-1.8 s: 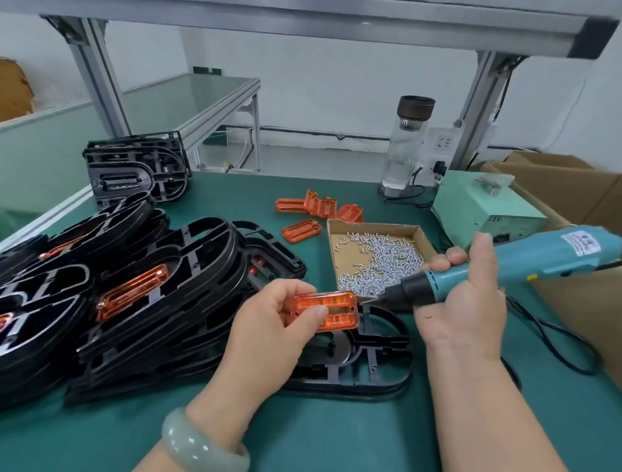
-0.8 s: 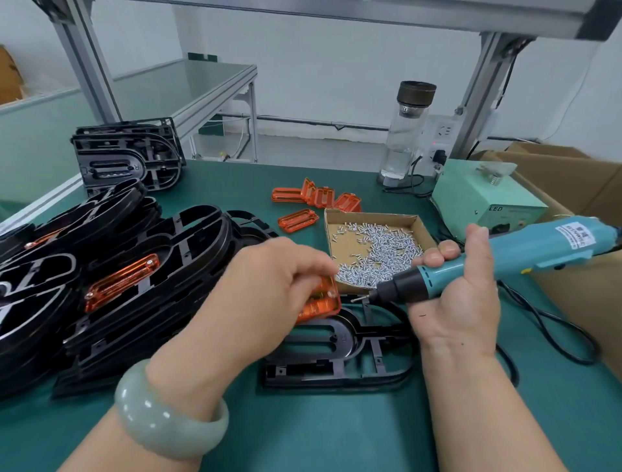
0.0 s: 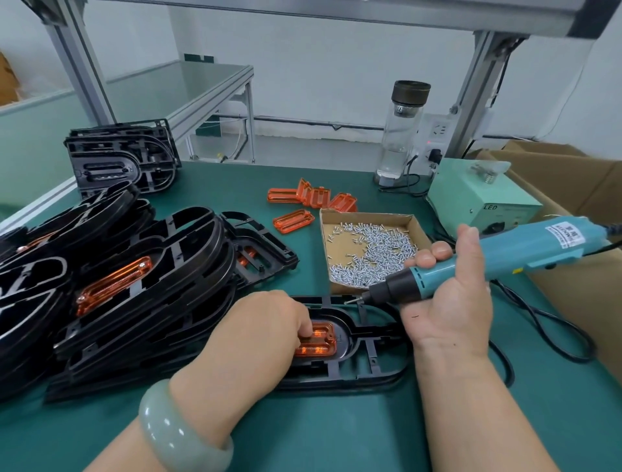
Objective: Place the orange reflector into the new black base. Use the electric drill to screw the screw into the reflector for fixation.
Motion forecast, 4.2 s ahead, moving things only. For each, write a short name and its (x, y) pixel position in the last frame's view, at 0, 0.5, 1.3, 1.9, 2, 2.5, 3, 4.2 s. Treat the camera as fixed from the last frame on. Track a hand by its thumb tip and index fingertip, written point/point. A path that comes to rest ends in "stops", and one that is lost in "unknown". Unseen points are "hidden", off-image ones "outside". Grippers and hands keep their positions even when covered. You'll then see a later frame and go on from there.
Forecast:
teal electric screwdriver: (488, 260) (489, 258) (471, 257) (467, 264) (469, 264) (461, 269) (455, 271) (450, 271)
small silver screw: hidden hidden hidden hidden (318, 283) (320, 296) (334, 300) (336, 303)
left hand: (300, 315)/(310, 323) (325, 275)/(339, 275) (345, 229)/(346, 236) (320, 293)/(324, 274) (320, 295)/(322, 271) (316, 287)/(322, 279) (330, 300)/(340, 306) (335, 308)/(340, 304)
right hand: (462, 224)/(458, 239) (462, 222)/(457, 237) (446, 226)/(442, 228) (447, 228)/(440, 241) (450, 230)/(443, 242) (456, 230)/(445, 240) (457, 234)/(444, 236) (457, 235)/(439, 237)

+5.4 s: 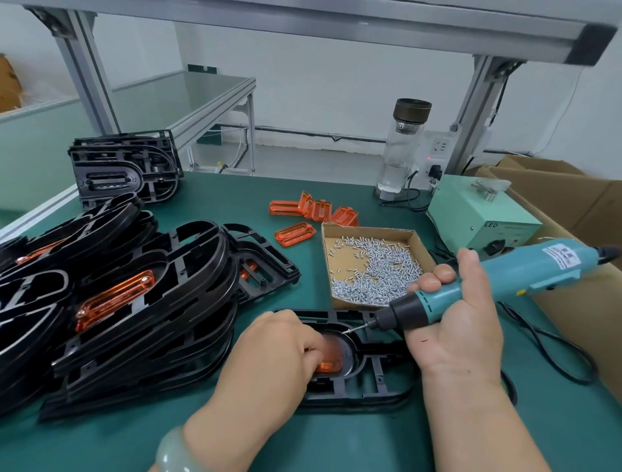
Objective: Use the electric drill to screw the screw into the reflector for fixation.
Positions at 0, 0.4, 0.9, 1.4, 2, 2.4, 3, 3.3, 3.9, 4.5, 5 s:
teal electric screwdriver: (484, 284) (479, 270) (479, 265) (449, 232) (434, 224) (425, 219) (421, 224) (426, 226) (466, 245) (481, 241) (467, 243)
small silver screw: (346, 332) (349, 350) (342, 354) (337, 359) hidden hidden hidden hidden hidden hidden hidden
left hand: (329, 336)/(341, 331) (327, 342)/(337, 341) (329, 339)/(342, 338) (330, 338)/(343, 333) (333, 339)/(343, 327) (335, 336)/(344, 326) (334, 339)/(343, 329) (334, 340)/(343, 330) (332, 342)/(341, 331) (336, 317)/(335, 320) (351, 285)/(341, 281)
right hand: (463, 247)/(462, 263) (436, 244)/(438, 244) (428, 248)/(429, 241) (367, 260)/(371, 235) (356, 262)/(354, 229) (352, 260)/(349, 230) (343, 269)/(345, 240) (346, 267)/(352, 247) (376, 263)/(381, 238) (419, 241)/(418, 227) (413, 242)/(410, 231)

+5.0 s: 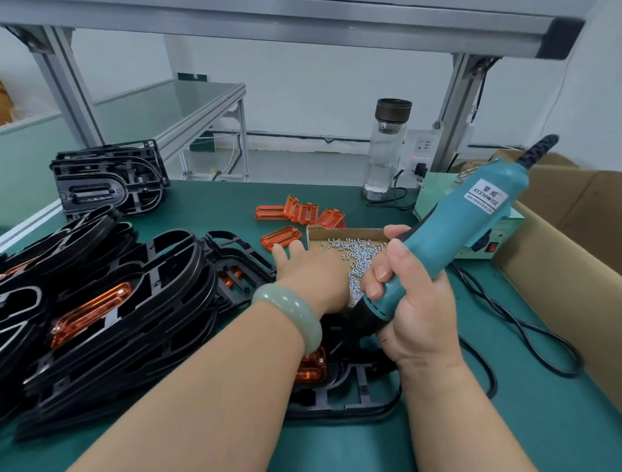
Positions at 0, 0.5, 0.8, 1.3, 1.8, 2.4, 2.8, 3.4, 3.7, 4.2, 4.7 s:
teal electric screwdriver: (439, 241) (436, 244) (436, 243) (436, 243) (435, 245) (433, 252) (439, 264) (440, 274) (435, 275) stops
left hand: (336, 287)/(326, 283) (325, 273)/(328, 278) (330, 267)/(331, 281) (334, 252)/(341, 267) (306, 258)/(313, 250) (298, 306)/(299, 285) (299, 304)/(304, 288) (290, 305)/(301, 298) (301, 316)/(316, 318) (300, 312)/(319, 315) (304, 306)/(315, 309)
right hand: (387, 243)/(384, 231) (381, 244)/(378, 232) (381, 244)/(378, 234) (381, 244)/(378, 232) (386, 243)/(383, 232) (395, 241)/(392, 231) (426, 238)/(415, 229) (437, 236)/(429, 241) (437, 238)/(426, 241) (432, 238)/(422, 241) (429, 235)/(420, 247)

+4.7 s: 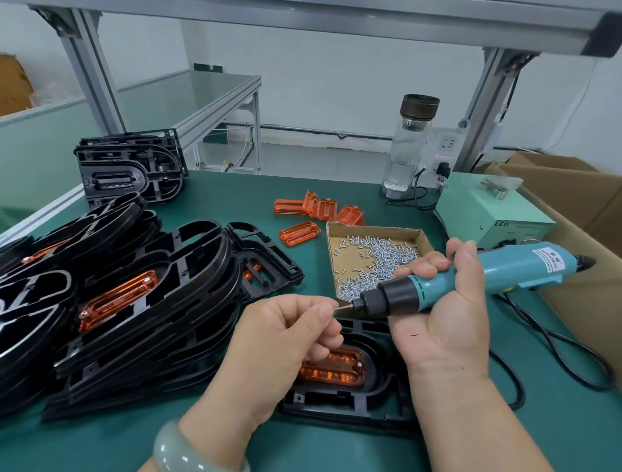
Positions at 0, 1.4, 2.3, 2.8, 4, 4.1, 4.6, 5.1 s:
teal electric screwdriver: (466, 279) (468, 277) (477, 278) (476, 277) (479, 263) (469, 261) (443, 252) (434, 245)
orange reflector: (331, 367) (331, 367) (331, 367) (331, 367) (333, 375) (339, 377) stops
black plastic base: (361, 379) (361, 379) (361, 379) (361, 379) (369, 384) stops
small silver screw: (334, 310) (332, 307) (340, 313) (340, 312) (341, 337) (336, 345) (316, 366) (315, 373)
left hand: (333, 304)/(342, 308) (328, 305)/(332, 326) (340, 320)/(351, 313) (339, 315)/(344, 318) (309, 328)/(326, 300) (314, 328)/(330, 302) (317, 328)/(331, 306) (317, 330)/(331, 308)
right hand: (465, 237)/(454, 249) (458, 237)/(453, 250) (472, 235)/(469, 257) (474, 238)/(466, 246) (446, 232)/(447, 241) (435, 236)/(437, 241) (386, 249)/(390, 241) (370, 255)/(374, 242)

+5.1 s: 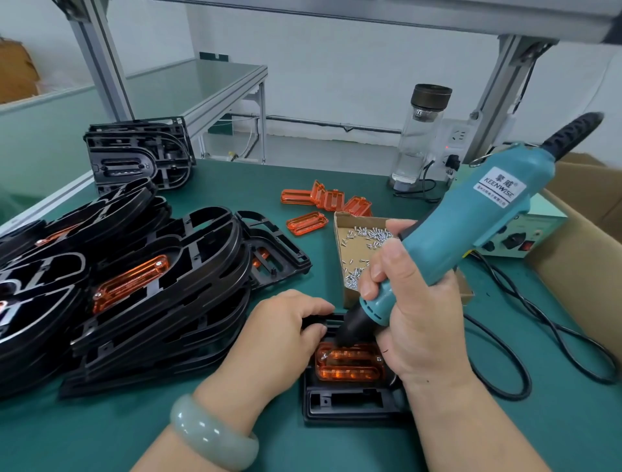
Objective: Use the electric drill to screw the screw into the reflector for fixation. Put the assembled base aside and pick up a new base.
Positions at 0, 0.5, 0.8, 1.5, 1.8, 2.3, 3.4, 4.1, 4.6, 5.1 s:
teal electric screwdriver: (447, 234) (383, 206) (394, 214) (427, 232) (462, 237) (462, 236) (446, 229) (490, 234) (518, 245) (518, 251)
orange reflector: (349, 362) (349, 362) (349, 362) (349, 362) (349, 362) (349, 362) (351, 362) (343, 361) (351, 369) (327, 355)
black plastic base: (379, 374) (377, 381) (377, 380) (376, 384) (379, 383) (379, 381) (382, 376) (377, 375) (378, 378) (358, 359)
left hand: (325, 318)/(339, 296) (331, 320)/(335, 332) (321, 318)/(334, 341) (325, 322)/(354, 322) (338, 322)/(343, 309) (334, 317)/(352, 307) (335, 350)/(357, 312) (332, 344)/(350, 311) (365, 313)/(375, 281) (347, 260)/(363, 228)
right hand: (382, 243)/(386, 230) (304, 266)/(306, 224) (319, 270)/(322, 249) (329, 283)/(330, 244) (368, 271)/(365, 238) (369, 266)/(374, 238) (371, 258)/(370, 226) (426, 233)/(432, 214) (471, 216)/(483, 212) (511, 214)/(520, 219)

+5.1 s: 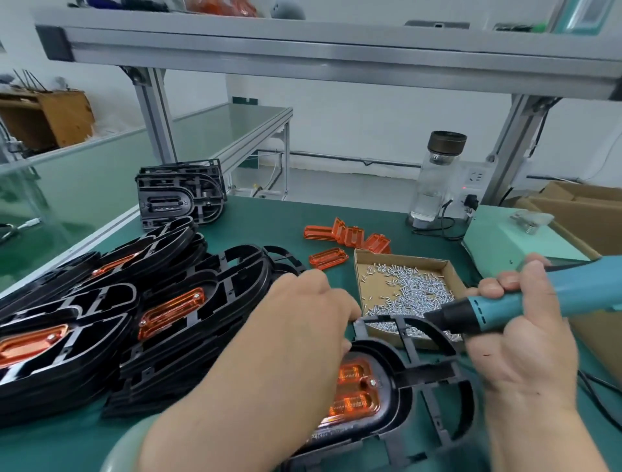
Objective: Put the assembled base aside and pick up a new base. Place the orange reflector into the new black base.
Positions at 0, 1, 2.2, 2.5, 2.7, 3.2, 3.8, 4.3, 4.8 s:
teal electric screwdriver: (535, 297) (496, 287) (501, 290) (536, 288) (559, 301) (571, 304) (568, 301) (560, 294) (560, 297)
orange reflector: (348, 391) (171, 284) stops
black plastic base: (377, 397) (199, 275) stops
black plastic base: (284, 265) (284, 265) (304, 267) (347, 265) (378, 308) (376, 384) (382, 388) stops
orange reflector: (328, 258) (328, 258) (328, 258) (328, 258) (328, 258) (328, 258) (328, 258) (337, 273) (371, 287)
left hand: (367, 301)/(381, 271) (173, 235)/(188, 218) (319, 294)/(301, 278) (339, 291)/(331, 287) (326, 326)/(333, 305) (326, 358)/(342, 353) (361, 276)/(358, 251) (334, 271)/(329, 269) (351, 274)/(367, 281)
right hand: (525, 261)/(534, 266) (450, 268)/(458, 265) (451, 268)/(459, 266) (486, 266)/(496, 265) (518, 267)/(534, 271) (537, 266)/(559, 272) (524, 267)/(544, 270) (505, 265)/(523, 264) (514, 266)/(529, 267)

